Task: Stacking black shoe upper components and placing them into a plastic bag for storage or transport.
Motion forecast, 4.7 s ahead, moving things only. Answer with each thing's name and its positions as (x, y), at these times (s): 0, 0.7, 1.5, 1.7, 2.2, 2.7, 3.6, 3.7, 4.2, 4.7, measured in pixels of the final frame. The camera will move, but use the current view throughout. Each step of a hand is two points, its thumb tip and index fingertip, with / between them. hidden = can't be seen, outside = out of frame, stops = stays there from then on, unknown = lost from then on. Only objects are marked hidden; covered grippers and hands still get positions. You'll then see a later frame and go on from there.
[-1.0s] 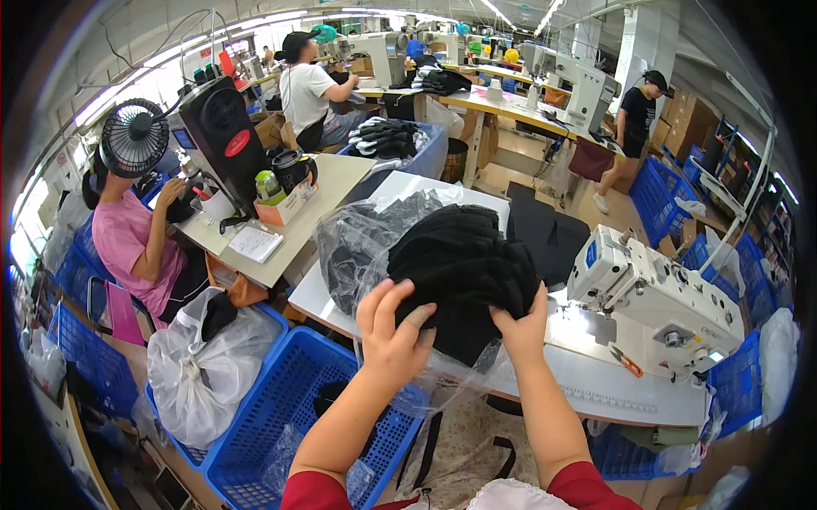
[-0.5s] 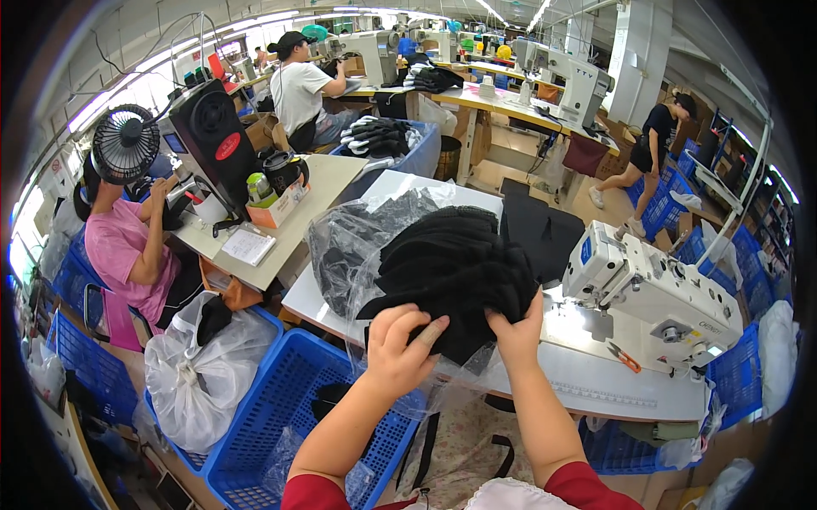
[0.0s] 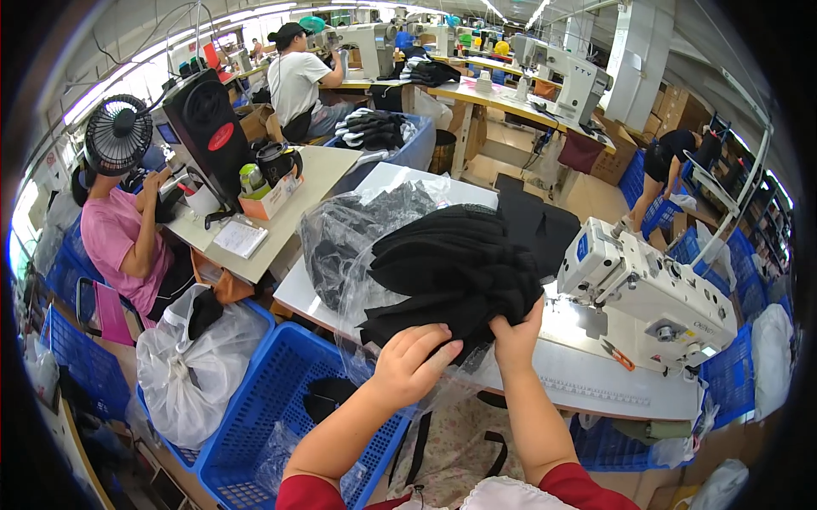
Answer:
stack of black shoe upper pieces: (453, 280) (454, 289) (453, 299) (452, 291) (450, 274) (445, 279) (449, 278) (446, 278) (442, 276) (464, 276)
clear plastic bag: (389, 329) (378, 326) (379, 327) (386, 331) (409, 353) (416, 364) (419, 359) (418, 359) (424, 368) (444, 363)
left hand: (440, 356)/(454, 341) (440, 376)/(456, 351) (447, 379)/(446, 361) (448, 364)/(448, 336) (435, 336)/(440, 312) (415, 317)/(427, 283) (430, 333)/(444, 306) (430, 329)/(435, 293) (411, 328)/(419, 303) (440, 325)/(448, 299)
right hand: (490, 312)/(515, 278) (497, 312)/(523, 285) (487, 324)/(520, 291) (487, 320)/(518, 285) (484, 303)/(514, 270) (476, 309)/(504, 269) (480, 308)/(510, 270) (477, 308)/(507, 270) (462, 307)/(493, 270) (486, 310)/(515, 271)

